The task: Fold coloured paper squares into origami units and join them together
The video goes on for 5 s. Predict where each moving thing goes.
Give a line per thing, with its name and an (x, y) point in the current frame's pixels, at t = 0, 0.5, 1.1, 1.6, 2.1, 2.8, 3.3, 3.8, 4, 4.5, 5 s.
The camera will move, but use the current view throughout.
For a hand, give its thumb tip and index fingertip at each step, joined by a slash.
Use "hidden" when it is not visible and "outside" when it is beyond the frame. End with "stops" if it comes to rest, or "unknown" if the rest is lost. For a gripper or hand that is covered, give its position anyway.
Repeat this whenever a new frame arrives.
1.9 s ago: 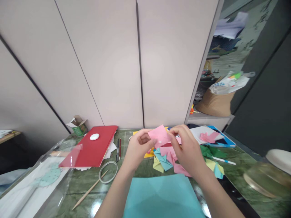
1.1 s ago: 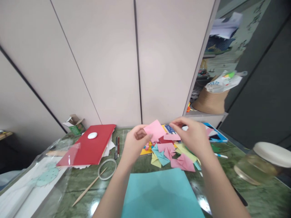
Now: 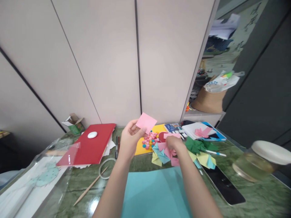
pink folded origami unit: (146, 123) (142, 124) (142, 125) (148, 127) (152, 128) (147, 125) (146, 124) (147, 124) (147, 124) stops
light blue folded origami unit: (162, 156) (163, 155) (161, 125) (173, 113) (178, 109) (176, 110) hidden hidden hidden hidden hidden
left hand: (146, 127)/(143, 121) (146, 127)/(145, 122) (146, 127)/(144, 123) (152, 131)/(151, 125) (156, 135)/(156, 125) (153, 132)/(150, 125) (151, 130)/(148, 124) (152, 132)/(150, 126) (153, 131)/(150, 125) (154, 131)/(151, 125) (155, 132)/(153, 128)
right hand: (166, 144)/(167, 142) (162, 147)/(163, 144) (162, 125)/(163, 127) (169, 118)/(170, 116) (168, 119)/(170, 122) (164, 122)/(161, 121) (164, 128)/(161, 119) (165, 126)/(161, 127) (165, 127)/(159, 126) (165, 127)/(160, 128) (164, 129)/(157, 128)

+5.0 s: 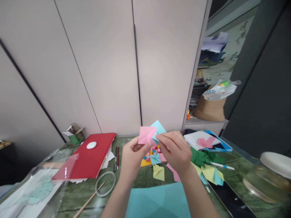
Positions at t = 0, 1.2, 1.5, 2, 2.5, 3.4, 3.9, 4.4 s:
light blue folded origami unit: (158, 131) (158, 132) (156, 130) (152, 130) (155, 134) (161, 144) (161, 147) (160, 145)
left hand: (152, 143)/(151, 139) (151, 142)/(152, 137) (149, 141)/(150, 136) (147, 141)/(146, 136) (151, 145)/(150, 139) (149, 147)/(151, 145) (148, 146)/(149, 142) (147, 144)/(142, 136)
right hand: (162, 140)/(155, 139) (160, 140)/(155, 140) (162, 139)/(156, 141) (159, 144)/(155, 142) (158, 142)/(156, 141) (160, 144)/(159, 149) (159, 146)/(158, 147) (159, 149)/(159, 145)

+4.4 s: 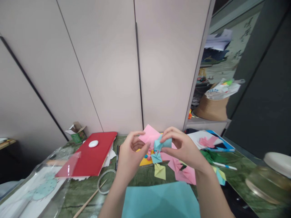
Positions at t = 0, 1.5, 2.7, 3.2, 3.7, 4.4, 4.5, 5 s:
light blue folded origami unit: (162, 144) (160, 137) (158, 143) (159, 143) (159, 143) (161, 142) stops
left hand: (149, 143)/(144, 135) (150, 139)/(147, 137) (151, 143)/(153, 139) stops
right hand: (161, 148)/(161, 144) (163, 139)/(160, 140) stops

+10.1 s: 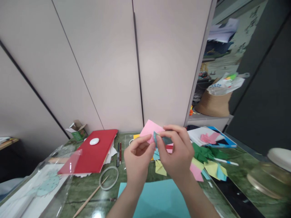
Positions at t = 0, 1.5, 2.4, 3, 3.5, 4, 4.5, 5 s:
pink folded origami unit: (151, 130) (147, 132) (147, 133) (151, 130) (147, 128) (149, 131) (148, 130) (145, 128)
light blue folded origami unit: (161, 139) (158, 136) (160, 139) (161, 135) (157, 130) (157, 132) (158, 135) (156, 128)
left hand: (154, 143)/(150, 137) (149, 140)/(139, 134) (150, 138)/(140, 130) (152, 137)/(153, 129) (149, 135)/(149, 131) (152, 137)/(150, 137) (152, 137)/(150, 131) (149, 135)/(147, 129)
right hand: (161, 136)/(160, 137) (156, 139)/(159, 141) (154, 140)/(157, 132) (157, 135)/(158, 125) (159, 141)/(154, 134) (157, 134)/(155, 135) (156, 135)/(153, 136) (157, 140)/(151, 139)

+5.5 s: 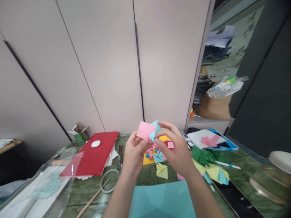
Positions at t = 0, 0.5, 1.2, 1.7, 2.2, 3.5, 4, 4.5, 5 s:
pink folded origami unit: (146, 131) (145, 133) (144, 136) (144, 134) (144, 135) (155, 165) (151, 149) (145, 143) (142, 140)
light blue folded origami unit: (156, 130) (156, 130) (155, 131) (157, 130) (157, 130) (166, 152) (164, 145) (154, 140) (153, 134)
left hand: (150, 137)/(147, 132) (152, 139)/(148, 133) (152, 138)/(149, 132) (150, 139)/(145, 136) (151, 140)/(144, 133) (148, 156)/(156, 154) (149, 147)/(155, 145) (150, 145)/(151, 143) (149, 141)/(145, 141)
right hand: (157, 140)/(156, 140) (157, 140)/(155, 130) (155, 134)/(157, 124) (154, 136)/(158, 140) (154, 137)/(156, 138) (161, 150)/(160, 154) (161, 145)/(156, 146) (155, 142)/(153, 141) (156, 140)/(153, 135)

